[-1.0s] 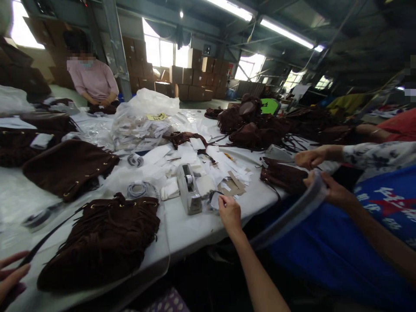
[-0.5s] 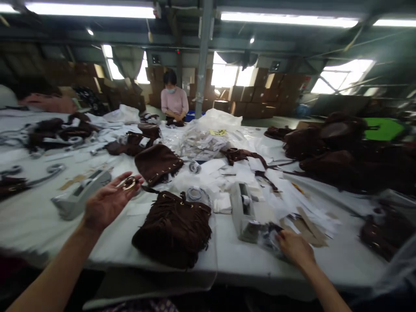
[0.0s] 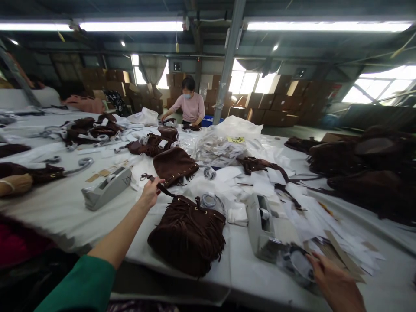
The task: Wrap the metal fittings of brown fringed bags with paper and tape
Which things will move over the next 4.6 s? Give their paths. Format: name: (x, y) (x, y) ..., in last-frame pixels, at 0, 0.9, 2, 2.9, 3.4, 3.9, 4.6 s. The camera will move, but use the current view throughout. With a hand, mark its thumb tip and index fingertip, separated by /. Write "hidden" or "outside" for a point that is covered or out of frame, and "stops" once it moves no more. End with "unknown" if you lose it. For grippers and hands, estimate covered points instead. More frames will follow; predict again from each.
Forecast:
brown fringed bag with strap: (188, 235) (182, 233) (190, 222) (191, 221) (189, 222) (188, 229) (173, 252)
left hand: (161, 176)/(160, 178) (188, 187)/(189, 191) (190, 210)/(191, 211) (191, 208)/(192, 208) (191, 208)/(192, 209) (190, 209)/(192, 209) (191, 211)/(188, 215)
right hand: (309, 253)/(308, 253) (198, 226)/(195, 238) (218, 185)/(220, 187) (227, 191)/(228, 191) unknown

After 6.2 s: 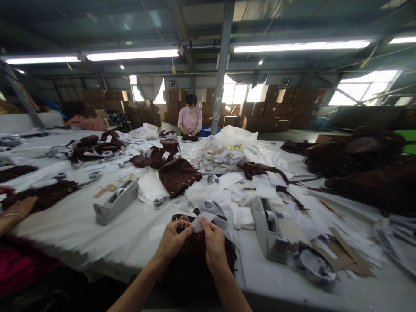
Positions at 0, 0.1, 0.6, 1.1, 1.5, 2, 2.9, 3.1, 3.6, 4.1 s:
brown fringed bag with strap: (194, 260) (193, 259) (194, 261) (194, 248) (192, 244) (191, 243) (193, 258) stops
left hand: (195, 226)/(193, 230) (194, 226)/(193, 229) (197, 227)/(194, 229) (195, 223)/(193, 228) (194, 225)/(189, 232) (195, 225)/(184, 232) (184, 225)/(184, 234) (187, 229)/(184, 238) (192, 230)/(188, 242) (191, 239)/(193, 245)
right hand: (201, 217)/(197, 224) (202, 217)/(198, 225) (206, 217)/(200, 223) (199, 223)/(195, 232) (197, 223)/(193, 230) (195, 224)/(192, 227) (207, 222)/(202, 227) (206, 221)/(201, 228) (204, 224)/(197, 229) (206, 224)/(200, 231)

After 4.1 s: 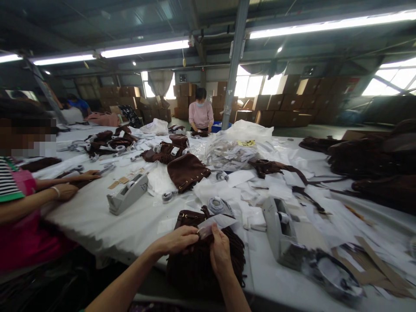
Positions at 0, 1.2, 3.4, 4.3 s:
brown fringed bag with strap: (202, 258) (203, 261) (200, 224) (208, 256)
white translucent paper sleeve: (215, 224) (214, 224) (206, 210) (204, 215)
left hand: (198, 238)/(200, 244) (201, 232)/(200, 232) (192, 219)/(194, 215) (197, 226)/(193, 221)
right hand: (213, 223)/(207, 230) (204, 229)/(200, 233) unknown

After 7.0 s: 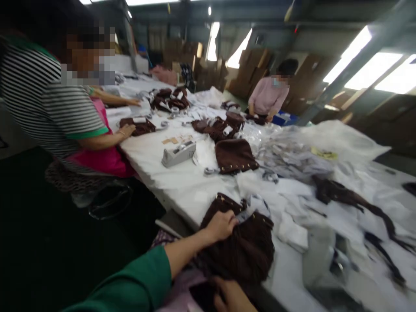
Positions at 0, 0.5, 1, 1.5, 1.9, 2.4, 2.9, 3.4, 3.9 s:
smartphone: (205, 296) outside outside outside outside outside outside outside outside
right hand: (209, 300)/(203, 291) outside outside outside outside outside outside outside outside

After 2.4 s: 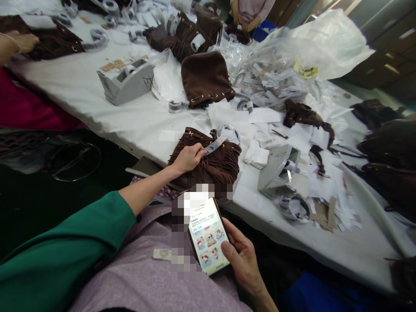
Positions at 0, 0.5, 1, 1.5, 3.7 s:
brown fringed bag with strap: (208, 162) (208, 161) (207, 161) (208, 160) (217, 143)
left hand: (205, 151)/(204, 154) (206, 151)/(204, 154) (206, 151)/(204, 154) (205, 150)/(204, 154) (213, 149)/(214, 152)

